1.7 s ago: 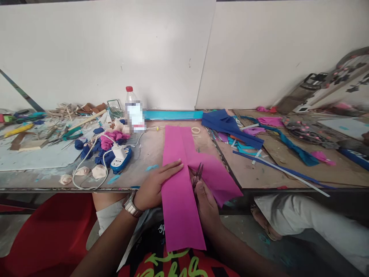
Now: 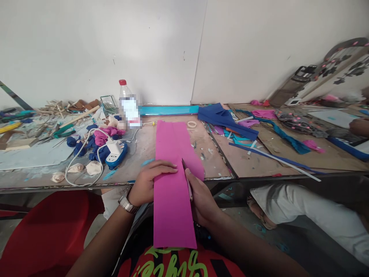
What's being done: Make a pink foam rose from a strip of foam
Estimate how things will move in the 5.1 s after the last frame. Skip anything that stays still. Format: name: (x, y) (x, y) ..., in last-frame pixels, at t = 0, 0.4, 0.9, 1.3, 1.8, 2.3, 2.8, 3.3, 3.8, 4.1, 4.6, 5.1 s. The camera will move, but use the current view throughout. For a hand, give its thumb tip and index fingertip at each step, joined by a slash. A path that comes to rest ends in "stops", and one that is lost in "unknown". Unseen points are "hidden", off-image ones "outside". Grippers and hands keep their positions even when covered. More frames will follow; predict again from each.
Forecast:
pink foam sheet: (175, 178) (171, 177) (170, 175) (170, 172) (168, 164) (173, 160) (170, 163) (166, 165) (166, 164) (166, 162) (168, 163) (167, 165)
pink-handled scissors: (187, 179) (186, 182) (185, 181) (185, 183) (213, 188) (212, 159) (192, 186) (184, 192) stops
left hand: (173, 183)/(178, 171) (170, 173)/(173, 159) (159, 155)/(161, 147) (166, 149)/(166, 140) (161, 155)/(157, 126) (160, 159)/(153, 127) (165, 165)/(155, 138) (162, 166)/(163, 149) (166, 168)/(163, 146) (164, 170)/(161, 146) (165, 172)/(162, 147) (165, 173)/(162, 146)
right hand: (184, 168)/(176, 176) (183, 169)/(177, 176) (183, 169)/(180, 180) (182, 174)/(181, 185) (214, 179)/(204, 182) (210, 149)/(207, 157) (194, 175)/(183, 182) (180, 183)/(174, 191) (178, 182)/(173, 192) (178, 179)/(172, 187) (178, 182)/(177, 189) (178, 186)/(183, 196)

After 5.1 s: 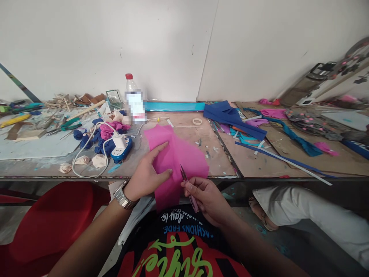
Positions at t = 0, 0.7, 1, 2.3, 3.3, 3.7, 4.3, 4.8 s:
pink foam sheet: (173, 162) (175, 160) (176, 160) (180, 159) (180, 158) (180, 158) (179, 157) (180, 154)
pink-handled scissors: (188, 187) (189, 186) (189, 184) (192, 184) (191, 185) (191, 183) (191, 182) (191, 179)
left hand: (171, 169)/(168, 142) (173, 169)/(171, 143) (175, 171)/(173, 144) (176, 174)/(173, 144) (176, 161)/(169, 136) (177, 166)/(172, 141) (178, 166)/(175, 137) (180, 170)/(180, 139)
right hand: (185, 182)/(189, 192) (184, 179)/(187, 188) (186, 178)/(188, 187) (189, 177)/(186, 184) (187, 179)/(189, 188) (189, 178)/(189, 186) (188, 179)/(190, 185) (187, 180)/(191, 183)

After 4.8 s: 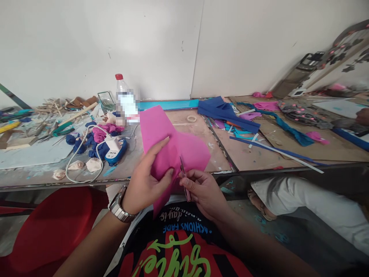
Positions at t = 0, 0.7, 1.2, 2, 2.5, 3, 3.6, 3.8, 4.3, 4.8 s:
pink foam sheet: (171, 152) (172, 152) (171, 152) (171, 152) (172, 154) (163, 143) (169, 125) (172, 117) (170, 150) (171, 144)
pink-handled scissors: (184, 177) (185, 177) (185, 180) (184, 180) (183, 180) (185, 183) (187, 194) (192, 192) (186, 179) (185, 177)
left hand: (172, 169)/(170, 138) (173, 171)/(168, 139) (170, 168)/(166, 137) (171, 168)/(167, 137) (169, 160)/(161, 136) (170, 165)/(162, 129) unknown
right hand: (180, 178)/(184, 180) (182, 176)/(185, 182) (182, 180)/(183, 182) (180, 180)/(183, 183) (181, 180)/(183, 182) (183, 180)/(182, 186) (181, 205)/(181, 191) (185, 200)/(188, 185) (182, 184)/(180, 182) (182, 178)/(180, 176)

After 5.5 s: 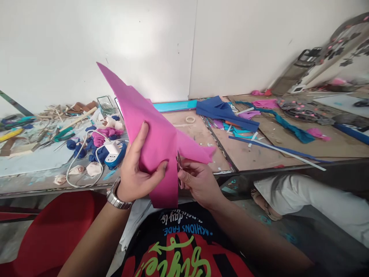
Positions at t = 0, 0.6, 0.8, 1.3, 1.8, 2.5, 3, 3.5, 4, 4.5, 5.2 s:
pink foam sheet: (159, 138) (159, 141) (160, 141) (168, 153) (171, 163) (160, 129) (161, 131) (161, 132) (161, 132) (164, 130) (162, 139)
pink-handled scissors: (179, 169) (180, 169) (180, 169) (180, 171) (183, 175) (183, 177) (184, 177) (184, 174) (184, 174) (186, 170) (186, 168)
left hand: (166, 161)/(144, 124) (168, 166)/(145, 130) (167, 167)/(145, 129) (160, 149)/(146, 113) (167, 159)/(168, 138) (166, 160)/(153, 118) (166, 161)/(155, 119) (168, 163)/(156, 121) (167, 163)/(157, 121) (170, 166)/(160, 122) (164, 121)/(144, 86)
right hand: (175, 173)/(176, 169) (176, 172)/(179, 170) (176, 172)/(179, 170) (175, 177)/(176, 171) (177, 184)/(177, 178) (180, 181)/(180, 178) (181, 180)/(181, 180) (180, 177)/(181, 178) (181, 179)/(181, 176) (182, 172)/(182, 173) (179, 170)/(181, 171)

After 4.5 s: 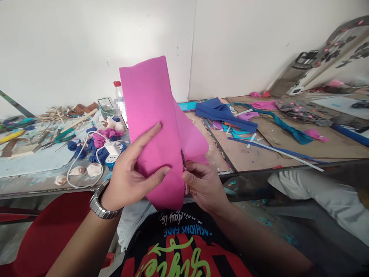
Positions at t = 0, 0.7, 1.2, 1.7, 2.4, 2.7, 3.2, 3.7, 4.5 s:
pink foam sheet: (164, 132) (162, 141) (171, 104) (168, 121) (164, 128) (165, 128) (163, 134) (161, 149) (171, 142)
left hand: (170, 167)/(160, 125) (163, 124)/(145, 90) (165, 122)/(161, 95) (156, 130)/(135, 76) (165, 137)/(156, 95) (170, 140)/(156, 93) (160, 126)/(153, 97) (167, 129)/(161, 98) (160, 129)/(159, 100)
right hand: (182, 173)/(181, 174) (178, 171)/(181, 172) (181, 178)/(184, 172) (178, 171)/(176, 169) (176, 171)/(177, 170) (176, 170)/(178, 172) (176, 173)/(176, 169) (181, 176)/(178, 177) (178, 177)/(177, 174)

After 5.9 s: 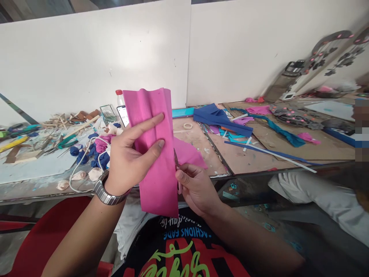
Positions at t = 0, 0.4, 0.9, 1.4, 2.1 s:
left hand: (162, 141)/(161, 116) (162, 142)/(162, 116) (162, 139)/(157, 116) (167, 146)/(164, 119) (167, 147)/(165, 120)
right hand: (175, 171)/(175, 172) (174, 169)/(175, 172) (175, 171)/(173, 168) (175, 166)/(174, 166) (174, 166)/(175, 164)

